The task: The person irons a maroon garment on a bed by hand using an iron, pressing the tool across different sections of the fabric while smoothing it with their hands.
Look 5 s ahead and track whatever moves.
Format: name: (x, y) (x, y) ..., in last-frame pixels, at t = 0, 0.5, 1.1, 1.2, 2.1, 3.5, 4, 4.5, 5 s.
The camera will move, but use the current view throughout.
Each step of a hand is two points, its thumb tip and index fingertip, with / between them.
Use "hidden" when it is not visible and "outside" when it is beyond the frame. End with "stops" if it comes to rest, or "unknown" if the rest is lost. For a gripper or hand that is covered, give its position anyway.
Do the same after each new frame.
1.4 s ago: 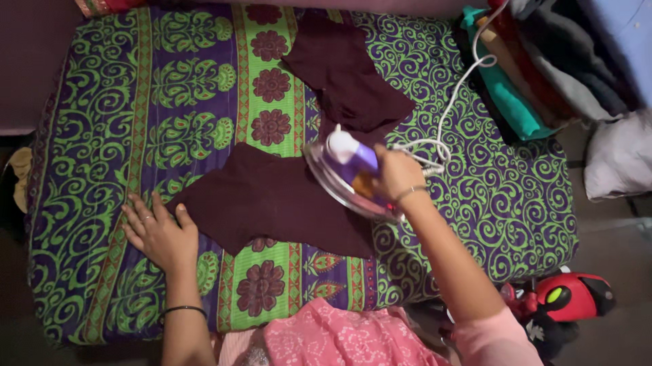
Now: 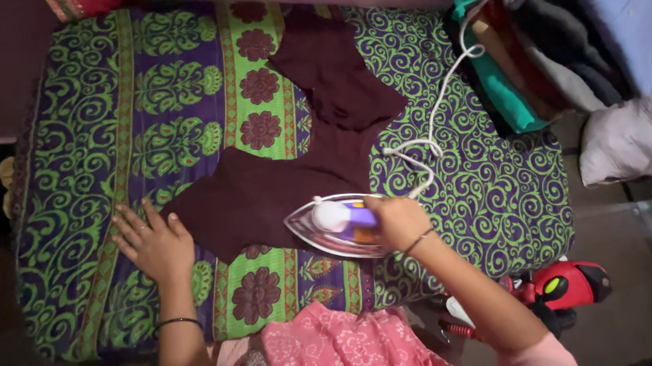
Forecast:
purple and white iron: (344, 225) (435, 165) (450, 124) (453, 134) stops
maroon blouse: (321, 173) (321, 173) (336, 173) (333, 177) (285, 185) (294, 254) (304, 253) (302, 263) (295, 258)
left hand: (170, 214)/(143, 200) (190, 214)/(157, 198) (281, 234)/(283, 224) (271, 232)/(272, 225) (238, 266)/(200, 239) (280, 213)/(277, 209) (285, 210)/(281, 209) (289, 208)/(283, 209) (290, 211)/(286, 211)
right hand: (364, 231)/(368, 205) (455, 161)/(466, 148) (445, 131)/(453, 113) (425, 147)/(428, 130) (377, 147)/(375, 141) (340, 198)/(335, 189) (340, 202)/(339, 191) (319, 214)/(314, 206) (301, 210)/(299, 203)

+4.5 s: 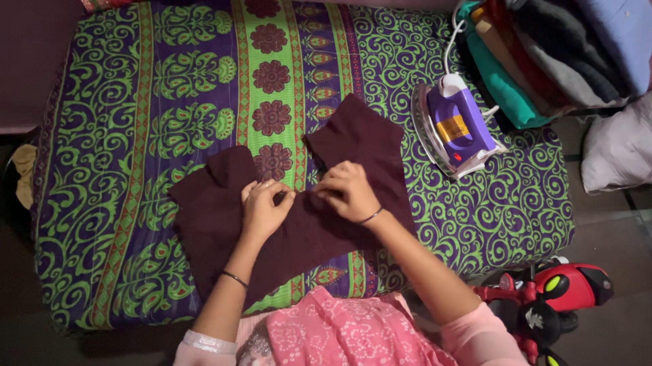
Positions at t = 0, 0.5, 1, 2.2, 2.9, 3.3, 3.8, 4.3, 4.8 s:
maroon blouse: (304, 224) (300, 223) (301, 224) (305, 216) (302, 215) (302, 216) (301, 217) (296, 220) (291, 215)
left hand: (293, 193)/(288, 195) (294, 196)/(290, 197) (295, 197)/(291, 198) (302, 255)/(307, 239) (307, 248)/(304, 249) (307, 247)/(302, 250) (311, 261)/(307, 254) (236, 148)/(225, 141) (225, 127)/(217, 119)
right hand: (323, 198)/(318, 190) (305, 195)/(303, 189) (305, 192)/(307, 190) (360, 231)/(352, 220) (320, 244)/(316, 236) (325, 248)/(319, 239) (332, 254)/(328, 246) (325, 131)/(308, 115) (339, 125)/(338, 113)

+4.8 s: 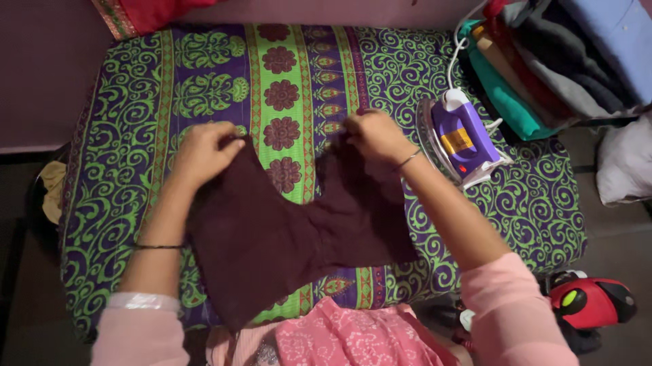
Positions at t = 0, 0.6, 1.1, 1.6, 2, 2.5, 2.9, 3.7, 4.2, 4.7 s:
maroon blouse: (304, 229) (343, 137) (300, 238) (327, 214) (321, 86) (338, 194) (339, 201) (337, 197) (343, 195) (339, 181)
left hand: (242, 144)/(235, 136) (253, 81)/(239, 90) (313, 162)/(309, 155) (310, 200)/(316, 152) (234, 61)/(239, 34) (301, 265)/(317, 252) (306, 237)/(305, 228) (291, 212)/(284, 212) (331, 203)/(325, 186) (369, 241)/(373, 209)
right hand: (350, 141)/(349, 131) (396, 128)/(396, 122) (330, 188)/(319, 179) (349, 153)/(350, 135) (388, 30)/(385, 13) (394, 241)/(389, 231) (382, 191)/(385, 183) (394, 127)/(399, 127) (396, 117)/(395, 109) (377, 117)/(379, 116)

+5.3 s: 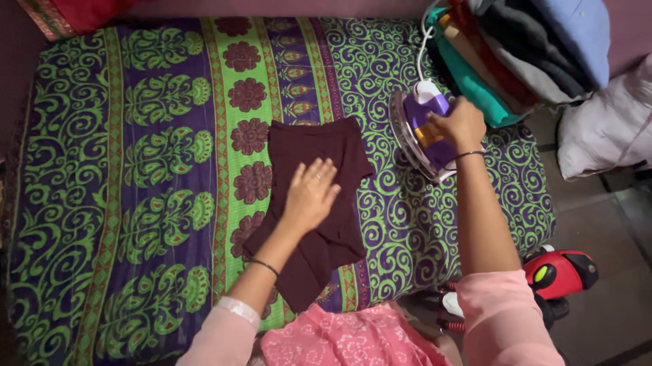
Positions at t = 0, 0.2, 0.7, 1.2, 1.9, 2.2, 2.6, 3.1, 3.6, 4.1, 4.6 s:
purple and white iron: (426, 133) (430, 134) (396, 150) (353, 159) (347, 135) (340, 134) (328, 129) (326, 128) (342, 116) (330, 111) (307, 104)
left hand: (339, 187)/(333, 168) (316, 169)/(306, 142) (300, 160)/(284, 131) (286, 134)/(283, 123) (273, 116)/(268, 112) (295, 181)/(272, 157) (290, 188)/(267, 165) (281, 187)/(265, 167) (280, 185)/(267, 164) (390, 207)/(375, 169) (393, 214)/(386, 175)
right hand: (432, 115)/(456, 105) (438, 122)/(451, 113) (414, 148)/(420, 124) (364, 154)/(364, 138) (353, 129)/(361, 120) (347, 126)/(351, 116) (334, 121)/(340, 111) (332, 114)/(336, 103) (349, 103)/(346, 93) (337, 101)/(334, 88) (313, 95)/(315, 87)

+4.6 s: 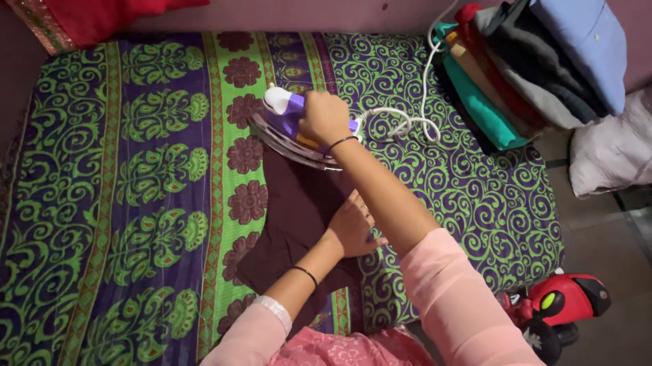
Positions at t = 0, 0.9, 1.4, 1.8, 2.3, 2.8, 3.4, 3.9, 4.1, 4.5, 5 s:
purple and white iron: (301, 130) (359, 177) (360, 164) (322, 155) (316, 162) (345, 202) (320, 162) (322, 154) (334, 178) (339, 218) (321, 168)
left hand: (388, 243)/(382, 201) (286, 213)/(272, 189) (283, 213)/(269, 189) (284, 213)/(268, 189) (276, 212)/(259, 191) (271, 212)/(251, 192) (268, 217)/(245, 198) (265, 217)/(245, 199) (265, 219)/(245, 201) (264, 221)/(245, 200) (262, 225)/(243, 203)
right hand: (309, 118)/(312, 110) (370, 172)/(375, 161) (369, 157)/(374, 147) (331, 148)/(336, 136) (324, 156)/(325, 144) (355, 198)/(356, 182) (332, 153)/(335, 142) (334, 143)/(336, 136) (348, 169)/(351, 161) (346, 217)/(352, 199) (334, 158)/(336, 145)

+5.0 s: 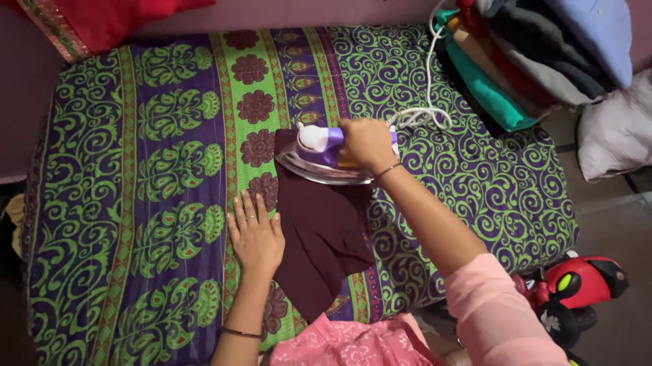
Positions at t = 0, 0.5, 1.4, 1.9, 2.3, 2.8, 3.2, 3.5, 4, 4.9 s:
purple and white iron: (330, 156) (318, 129) (356, 175) (332, 132) (329, 124) (337, 148) (343, 183) (325, 169) (309, 182) (329, 189)
left hand: (276, 215)/(256, 194) (274, 215)/(256, 195) (275, 216)/(256, 196) (275, 217)/(257, 196) (275, 217)/(257, 197) (275, 218)/(255, 199) (326, 295)/(312, 266) (324, 318)/(321, 286) (297, 320)/(307, 294) (249, 276)/(240, 263)
right hand: (343, 145)/(343, 131) (329, 118)/(330, 111) (367, 168)/(369, 153) (343, 123)/(343, 110) (341, 109)/(340, 101) (347, 136)/(354, 128) (355, 173)/(359, 162) (334, 152)/(339, 141) (304, 173)/(319, 146) (365, 244)/(368, 240)

